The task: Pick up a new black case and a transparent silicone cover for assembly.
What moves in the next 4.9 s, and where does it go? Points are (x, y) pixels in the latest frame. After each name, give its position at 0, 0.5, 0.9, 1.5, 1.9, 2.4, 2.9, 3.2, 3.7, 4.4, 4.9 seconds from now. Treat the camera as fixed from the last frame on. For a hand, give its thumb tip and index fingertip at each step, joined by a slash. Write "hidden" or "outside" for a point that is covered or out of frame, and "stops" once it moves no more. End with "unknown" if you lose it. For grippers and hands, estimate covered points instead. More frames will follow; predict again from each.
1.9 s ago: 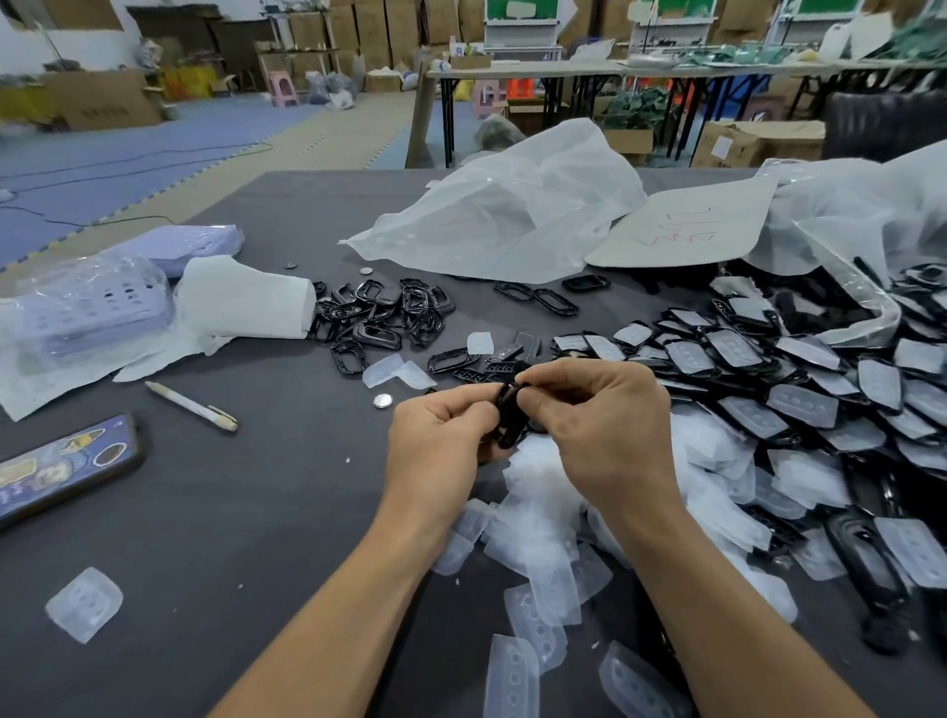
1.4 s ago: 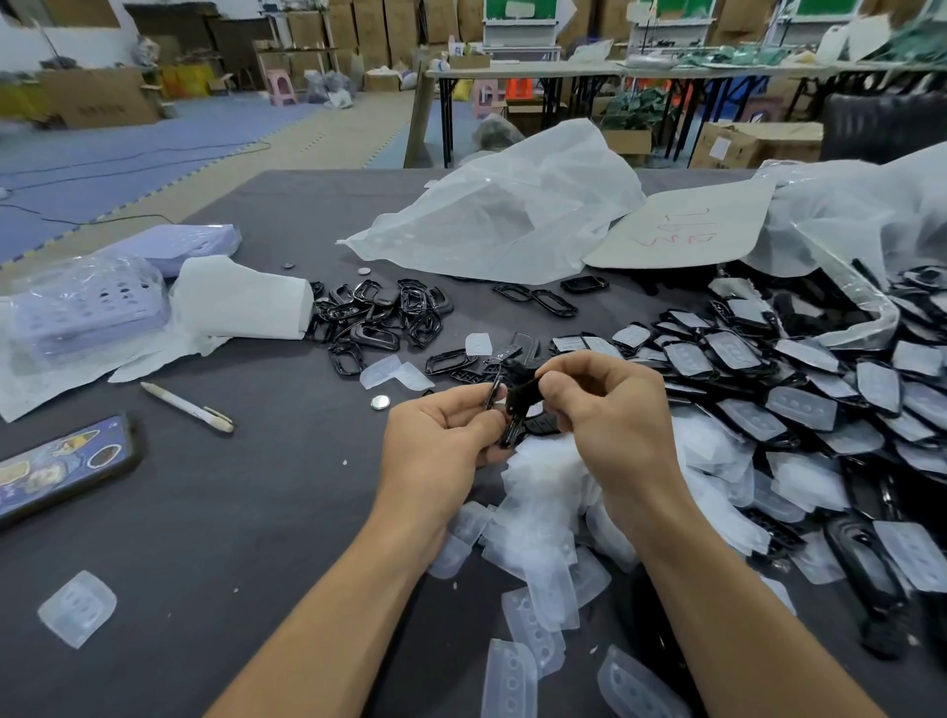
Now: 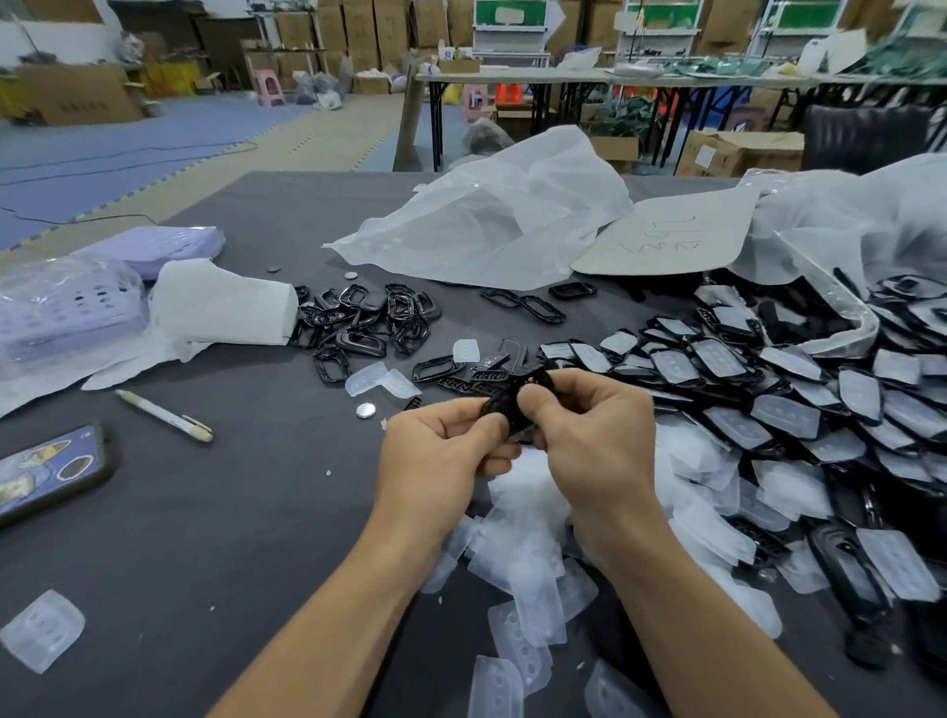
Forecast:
black oval case frame: (512, 401) (503, 402) (441, 387) (430, 379) (466, 393) (495, 404) (432, 384) (431, 386) (421, 379) (441, 393) (478, 414)
black key case insert: (518, 398) (512, 399) (443, 387) (432, 379) (469, 393) (498, 404) (434, 384) (432, 386) (423, 379) (443, 393) (479, 414)
black case with silicone cover: (502, 412) (502, 412) (502, 412) (502, 412) (502, 412) (502, 412) (502, 412) (509, 419) (708, 351) (709, 378) (709, 378)
transparent silicone cover: hidden hidden hidden hidden hidden hidden hidden hidden hidden (558, 407) (527, 377)
left hand: (499, 418)/(518, 403) (486, 412)/(509, 389) (428, 400)/(435, 383) (426, 387)/(423, 380) (452, 398)/(457, 389) (482, 420)/(492, 403) (411, 395)/(423, 375) (409, 393)/(421, 372) (405, 384)/(417, 365) (420, 395)/(428, 380) (461, 417)/(476, 401)
right hand: (521, 390)/(520, 395) (508, 424)/(503, 421) (588, 383)/(558, 364) (518, 426)/(513, 439) (483, 416)/(490, 383) (516, 404)/(515, 417) (527, 391)/(518, 348) (510, 412)/(500, 404) (723, 373)/(708, 346) (569, 404)/(567, 412) (530, 381)/(531, 363)

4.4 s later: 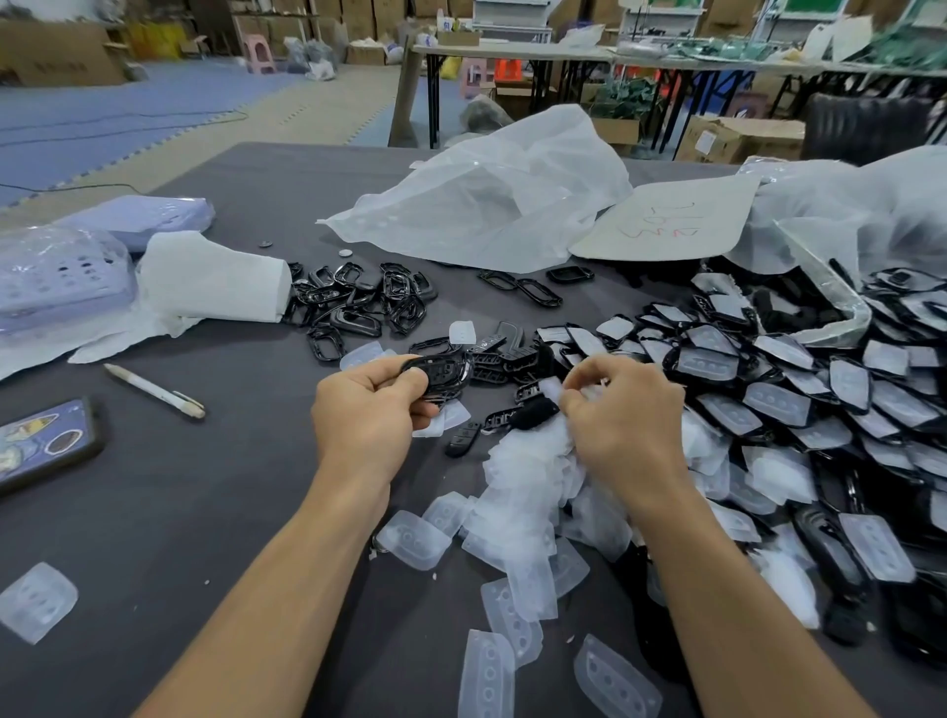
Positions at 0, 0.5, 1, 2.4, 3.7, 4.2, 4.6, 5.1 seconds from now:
black oval case frame: (438, 375) (474, 396) (479, 398) (486, 397) (485, 397) (495, 407) (509, 398) (506, 386)
black key case insert: (440, 375) (476, 396) (481, 398) (488, 397) (488, 399) (495, 407) (509, 398) (506, 386)
transparent silicone cover: (553, 391) (524, 360) (514, 373) (529, 376) (498, 401) (498, 407) (506, 398) (501, 386)
left hand: (416, 376)/(425, 361) (457, 399)/(472, 383) (462, 399)/(483, 385) (468, 399)/(485, 382) (495, 403)/(508, 390) (479, 442)/(518, 400) (505, 429)/(523, 392) (492, 431)/(510, 375)
right hand: (565, 388)/(563, 395) (528, 364)/(529, 346) (512, 376)/(513, 366) (524, 388)/(521, 364) (483, 407)/(495, 385) (495, 398)/(503, 386) (488, 398)/(521, 396) (521, 385)/(524, 378)

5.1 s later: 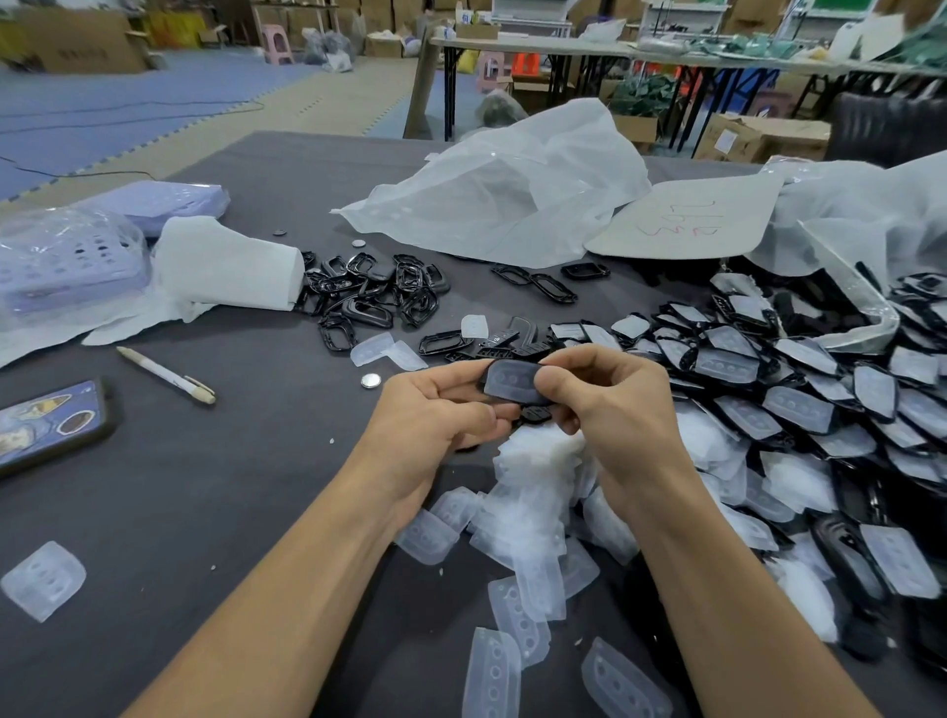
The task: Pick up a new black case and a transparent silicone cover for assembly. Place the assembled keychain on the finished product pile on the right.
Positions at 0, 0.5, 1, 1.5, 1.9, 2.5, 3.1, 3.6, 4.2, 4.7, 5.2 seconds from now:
black oval case frame: (518, 382) (517, 382) (511, 388) (504, 390) (506, 402) (508, 405) (493, 395) (500, 394) (506, 400) (520, 367) (520, 376)
black key case insert: (518, 382) (517, 382) (511, 388) (504, 390) (506, 402) (508, 405) (493, 395) (500, 394) (506, 400) (520, 367) (520, 376)
transparent silicone cover: (513, 382) (514, 382) (508, 388) (501, 390) (505, 402) (506, 406) (493, 395) (497, 394) (502, 394) hidden hidden
left hand: (502, 427)/(523, 370) (491, 384)/(506, 379) (491, 395)/(490, 385) (483, 398)/(480, 389) (486, 392)/(498, 385) (492, 395)/(504, 386) (473, 387)/(481, 383) (474, 386)/(480, 380) (483, 388)/(497, 384) (497, 390)/(497, 373) (492, 390)/(500, 370)
right hand: (534, 381)/(538, 375) (532, 379)/(537, 376) (522, 386)/(522, 376) (515, 380)/(510, 380) (517, 389)/(509, 391) (527, 378)/(514, 394) (523, 376)/(514, 366) (535, 406)/(507, 367) (519, 402)/(503, 378) (520, 393)/(518, 377) (520, 408)/(521, 388)

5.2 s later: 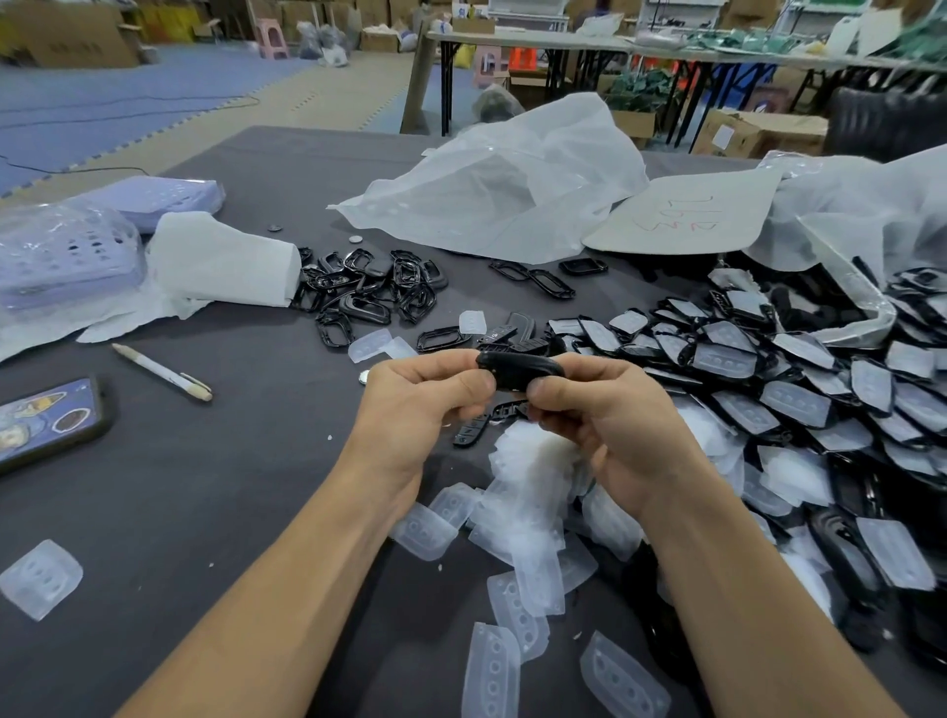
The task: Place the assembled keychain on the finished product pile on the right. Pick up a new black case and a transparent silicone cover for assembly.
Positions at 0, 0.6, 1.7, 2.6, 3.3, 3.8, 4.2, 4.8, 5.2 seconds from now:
black oval case frame: hidden hidden (425, 297) (446, 402) (477, 367) (470, 364) (487, 373) (477, 388) (490, 390)
black key case insert: hidden (543, 406) (562, 385) (540, 364) (523, 359) (500, 382) (508, 385) (495, 388) (494, 388)
left hand: (491, 384)/(500, 364) (488, 393)/(501, 372) (419, 297)/(429, 285) (471, 419)/(471, 404) (476, 353)/(491, 367) (461, 383)/(483, 343) (475, 397)/(505, 355) (481, 396)/(498, 374) (482, 408)/(493, 379)
right hand: (519, 402)/(520, 382) (784, 390)/(773, 344) (544, 397)/(545, 374) (549, 346)/(537, 349) (539, 357)/(522, 374) (519, 399)/(502, 371) (530, 395)/(528, 368) (512, 401)/(499, 394) (507, 397)/(503, 396)

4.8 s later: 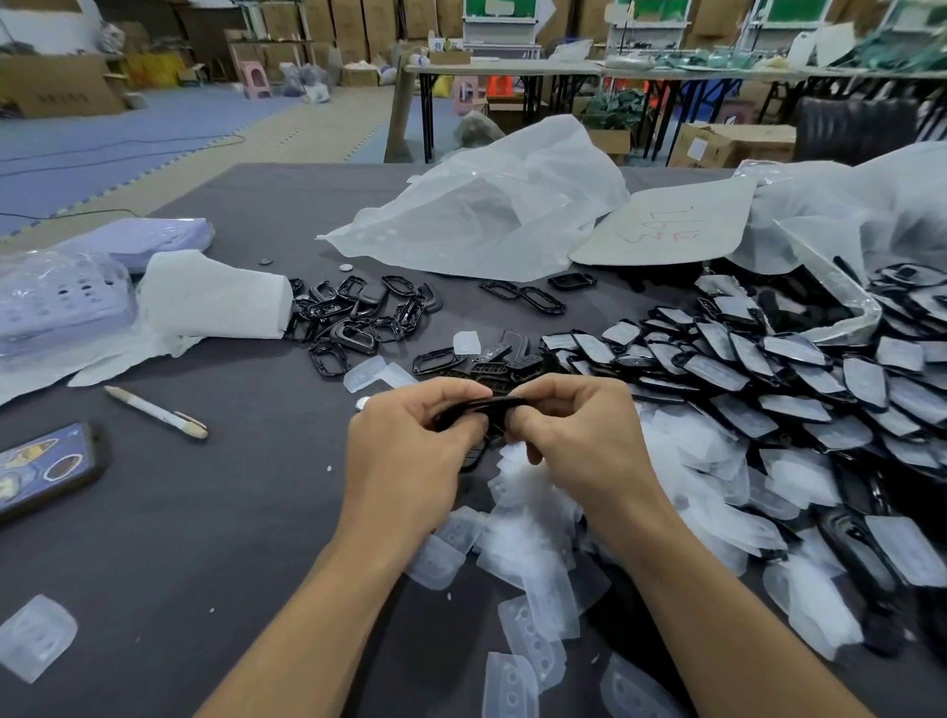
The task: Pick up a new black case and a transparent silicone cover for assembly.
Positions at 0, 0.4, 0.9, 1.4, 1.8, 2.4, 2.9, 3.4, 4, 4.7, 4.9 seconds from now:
black oval case frame: (476, 410) (489, 411) (492, 417) (495, 438) (495, 436) (440, 405) (454, 412) (462, 400) (469, 415) (487, 433) (495, 423)
black key case insert: (494, 410) (494, 409) (495, 416) (496, 435) (497, 434) (442, 405) (456, 412) (463, 400) (471, 415) (489, 431) (498, 421)
transparent silicone cover: hidden hidden hidden hidden hidden hidden (528, 416) (524, 374) (532, 387) (496, 438) (494, 420)
left hand: (481, 418)/(497, 395) (482, 430)/(491, 400) (489, 437)/(494, 419) (492, 440)/(501, 416) (486, 438)/(507, 423) (439, 412)/(441, 407) (452, 420)/(450, 407) (458, 410)/(463, 393) (459, 425)/(463, 406) (491, 437)/(501, 418) (502, 422)/(498, 404)
right hand: (512, 421)/(498, 415) (507, 417)/(503, 417) (507, 415)/(493, 413) (504, 406)/(499, 427) (505, 402)/(496, 416) (522, 432)/(529, 448) (547, 403)/(538, 430) (537, 365)/(532, 383) (548, 377)/(531, 386) (492, 421)/(501, 389) (493, 402)/(517, 370)

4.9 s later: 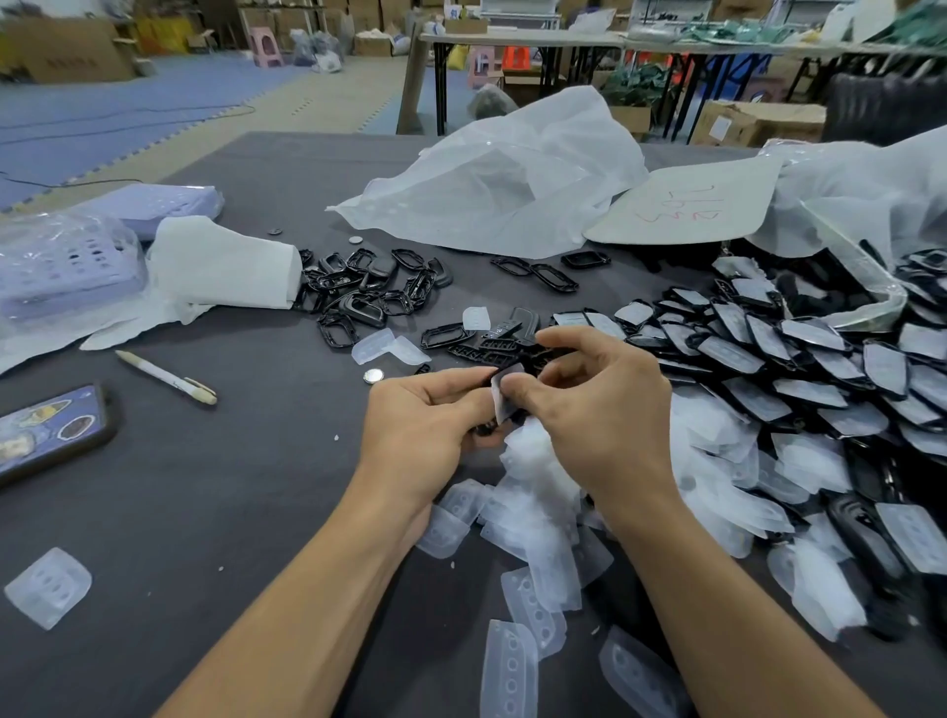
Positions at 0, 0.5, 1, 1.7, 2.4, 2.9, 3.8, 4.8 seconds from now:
black oval case frame: (503, 397) (501, 392) (505, 394) (509, 398) (495, 395) (494, 389) (502, 390) (491, 381)
black key case insert: (506, 395) (501, 392) (505, 394) (509, 398) (495, 395) (494, 389) (502, 390) (491, 381)
left hand: (510, 396)/(507, 378) (495, 400)/(496, 380) (509, 412)/(502, 387) (507, 405)/(519, 405) (487, 385)/(481, 381) (483, 385)/(480, 377) (485, 397)/(487, 383) (471, 370)/(476, 357)
right hand: (502, 376)/(528, 344) (511, 397)/(502, 385) (521, 382)/(515, 382) (517, 377)/(508, 380) (504, 396)/(491, 393) (506, 386)/(505, 383) (515, 382)/(505, 375) (509, 378)/(508, 372)

